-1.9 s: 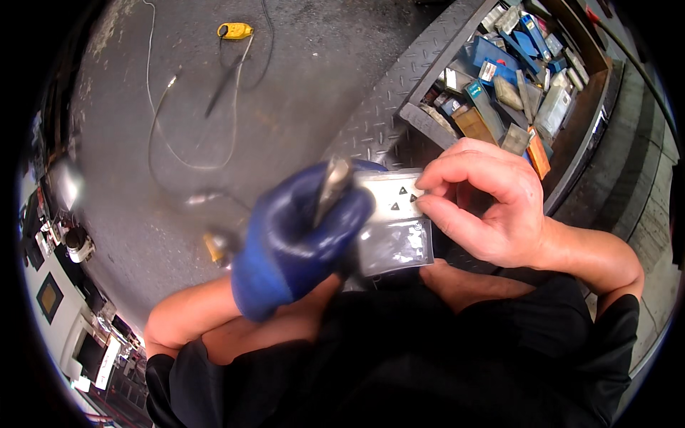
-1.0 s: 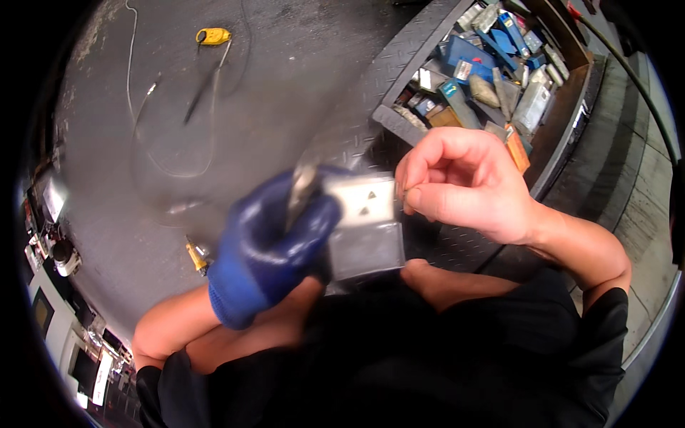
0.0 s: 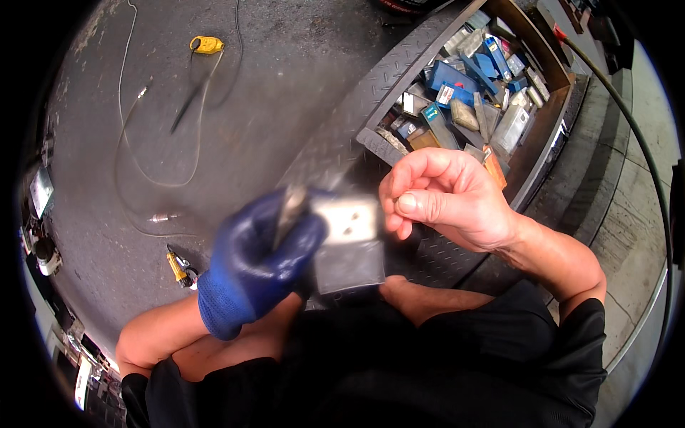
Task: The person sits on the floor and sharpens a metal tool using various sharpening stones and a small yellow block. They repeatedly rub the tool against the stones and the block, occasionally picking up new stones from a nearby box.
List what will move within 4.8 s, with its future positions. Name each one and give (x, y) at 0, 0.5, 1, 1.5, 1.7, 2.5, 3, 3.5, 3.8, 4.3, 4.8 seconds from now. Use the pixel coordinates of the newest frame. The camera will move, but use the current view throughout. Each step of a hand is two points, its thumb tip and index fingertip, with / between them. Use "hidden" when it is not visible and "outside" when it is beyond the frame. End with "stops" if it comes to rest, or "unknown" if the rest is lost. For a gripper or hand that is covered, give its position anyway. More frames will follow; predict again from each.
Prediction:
steel boring bar: (288, 216) (287, 218) (290, 216) (291, 215) (292, 215) (302, 217) (303, 216) (299, 214) (291, 208) (234, 188) (269, 203)
clear plastic insert case: (348, 243) (347, 244) (348, 245) (349, 244) (349, 244) (348, 246) (350, 244) (349, 245) (344, 238) (295, 212) (319, 229)
small triangular cutting insert: (395, 201) (396, 192) (398, 196) (396, 200) (397, 201) (381, 219) (362, 220) (346, 222) (338, 216) hidden hidden
left hand: (319, 226)/(324, 200) (317, 226)/(320, 202) (317, 227)/(323, 203) (319, 227)/(323, 203) (319, 227)/(322, 203) (330, 225)/(330, 217) (330, 226)/(329, 215) (326, 224)/(331, 209) (318, 215)/(317, 214) (260, 192)/(262, 181) (294, 213)/(290, 210)
right hand: (407, 198)/(387, 189) (409, 190)/(386, 180) (407, 195)/(390, 178) (406, 201)/(389, 185) (407, 201)/(386, 185) (393, 220)/(384, 216) (372, 231)/(357, 224) (377, 210)/(360, 197) (406, 162)/(396, 155) (370, 216)/(372, 208) (375, 216)/(369, 213)

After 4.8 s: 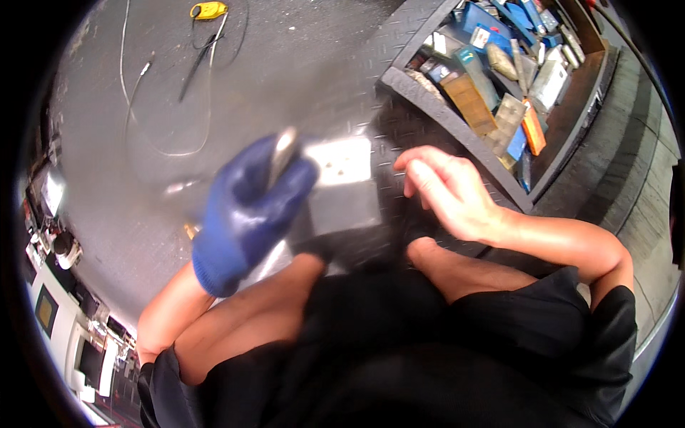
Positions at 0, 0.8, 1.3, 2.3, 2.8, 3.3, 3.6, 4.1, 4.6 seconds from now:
steel boring bar: (280, 156) (303, 165) (310, 182) (346, 243) (334, 198) (314, 193) stops
clear plastic insert case: (340, 184) (395, 162) (396, 161) (402, 151) stops
loose blue rubber glove: hidden (329, 189) (337, 191) (358, 245) (378, 196) stops
left hand: (310, 165)/(306, 163) (320, 188)/(316, 147) (318, 191)/(319, 172) (353, 256)/(369, 239) (338, 219)/(351, 185) (326, 200)/(334, 191) (328, 203)/(337, 195) stops
right hand: (406, 170)/(398, 167) (401, 155)/(403, 157) (403, 157)/(415, 150) (399, 264)/(393, 255) (398, 243)/(393, 224) (495, 112)/(491, 112) (554, 74)/(554, 69) (539, 51)/(537, 50) (539, 51)/(541, 49)

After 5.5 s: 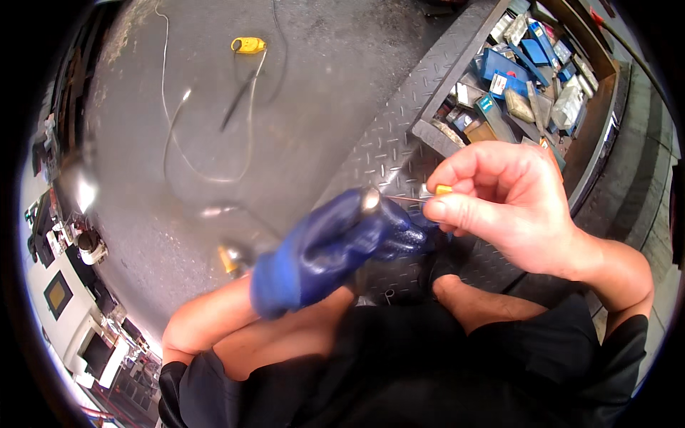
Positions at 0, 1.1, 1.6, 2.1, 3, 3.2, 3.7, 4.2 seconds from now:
steel boring bar: (367, 209) (369, 217) (368, 217) (366, 218) (362, 231) (360, 220) (356, 220) (347, 214)
yellow-handled Torx key: (433, 194) (415, 198) (415, 198) (411, 200) (404, 205) (409, 202) (403, 223) (560, 88)
left hand: (380, 224)/(397, 216) (385, 230)/(392, 215) (383, 232)/(391, 213) (382, 235)/(387, 213) (382, 235)/(389, 215) (376, 235)/(380, 213) (375, 231)/(379, 211) (366, 222)/(374, 211)
right hand: (433, 207)/(430, 183) (411, 206)/(418, 198) (407, 204)/(415, 202) (402, 205)/(412, 208) (406, 211)/(412, 203) (398, 214)/(399, 205) (409, 232)/(407, 228) (566, 93)/(563, 88)

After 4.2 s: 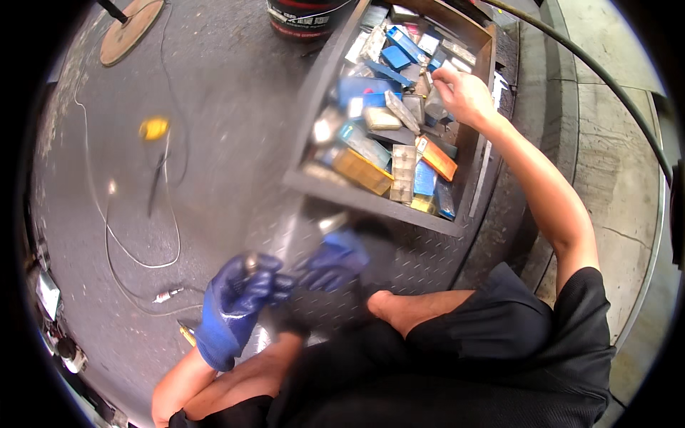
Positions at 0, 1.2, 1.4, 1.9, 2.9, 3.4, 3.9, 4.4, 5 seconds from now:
steel boring bar: (250, 272) (244, 272) (245, 281) (247, 286) (246, 274) (246, 276) (245, 287) (251, 290) (252, 291)
yellow-handled Torx key: hidden (381, 116) (317, 219) (276, 241) (265, 237) (259, 229) (256, 225) (254, 243) (260, 235)
left hand: (266, 274)/(273, 262) (236, 264)/(269, 258) (238, 252)/(271, 238) (244, 261)/(263, 238) (255, 271)/(253, 226) (249, 259)/(247, 225) (240, 250)/(249, 230) (240, 254)/(253, 237) (244, 253)/(260, 240)
right hand: (438, 82)/(435, 79) (386, 126)/(383, 112) (320, 231)/(313, 223) (279, 247)/(282, 257) (268, 240)/(278, 248) (274, 239)/(273, 229) (262, 220)/(261, 213) (272, 244)/(254, 235) (289, 231)/(260, 231)

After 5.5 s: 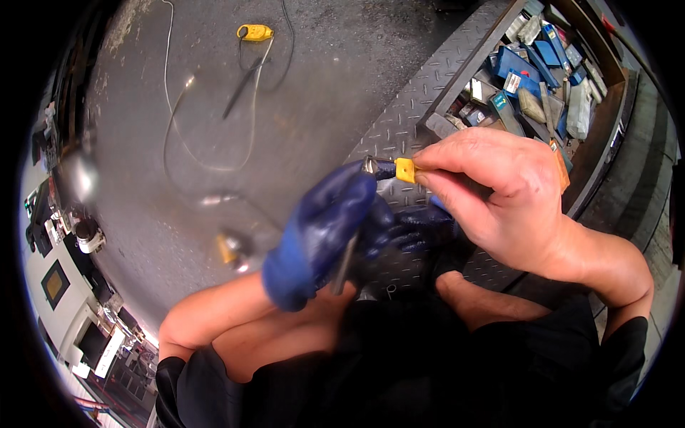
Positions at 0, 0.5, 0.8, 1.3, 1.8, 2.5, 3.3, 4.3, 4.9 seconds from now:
steel boring bar: (352, 230) (355, 228) (355, 228) (355, 227) (353, 226) (355, 224) (362, 226) (387, 229) (389, 232)
yellow-handled Torx key: (405, 169) (411, 157) (405, 159) (407, 165) (405, 169) (415, 167) (422, 172) (448, 188) (435, 186)
left hand: (366, 180)/(381, 176) (365, 183)/(382, 175) (369, 183)/(384, 173) (366, 180)/(383, 176) (357, 177)/(378, 181) (363, 179)/(381, 177) (363, 191)/(386, 179) (384, 200)/(402, 186) (386, 209)/(396, 193)
right hand: (438, 175)/(426, 162) (443, 176)/(420, 167) (438, 173)/(422, 157) (442, 170)/(426, 164) (435, 176)/(424, 167) (424, 172)/(422, 154) (418, 183)/(410, 162) (449, 196)/(437, 179) (433, 196)/(427, 185)

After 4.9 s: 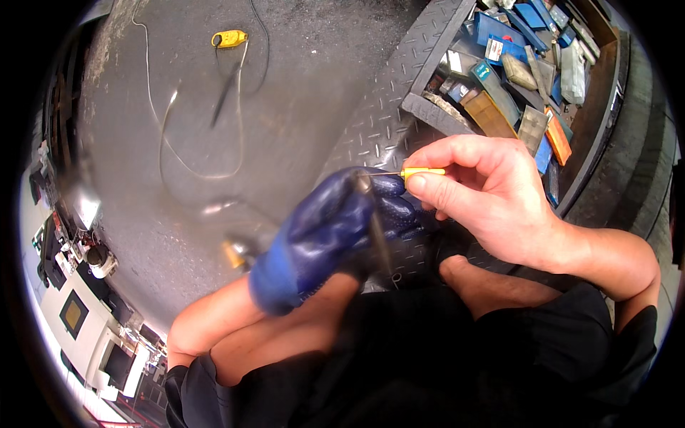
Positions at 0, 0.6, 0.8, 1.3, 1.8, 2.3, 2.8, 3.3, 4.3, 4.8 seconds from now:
steel boring bar: (376, 226) (374, 225) (374, 225) (374, 225) (374, 226) (374, 226) (375, 227) (377, 227) (370, 247) (369, 242)
yellow-handled Torx key: (415, 172) (406, 172) (415, 173) (416, 166) (417, 168) (416, 168) (418, 177) (423, 170) (432, 183) (440, 176)
left hand: (368, 203)/(380, 183) (367, 206)/(377, 182) (363, 210)/(372, 184) (370, 214)/(374, 183) (370, 211)/(377, 180) (367, 204)/(376, 181) (366, 206)/(375, 184) (370, 208)/(378, 185) (371, 220)/(398, 195) (371, 210)/(389, 192)
right hand: (413, 185)/(408, 173) (415, 178)/(404, 160) (416, 182)/(405, 159) (422, 184)/(407, 155) (421, 182)/(407, 160) (421, 182)/(403, 160) (426, 188)/(402, 167) (428, 180)/(414, 168) (398, 189)/(388, 174) (399, 188)/(397, 180)

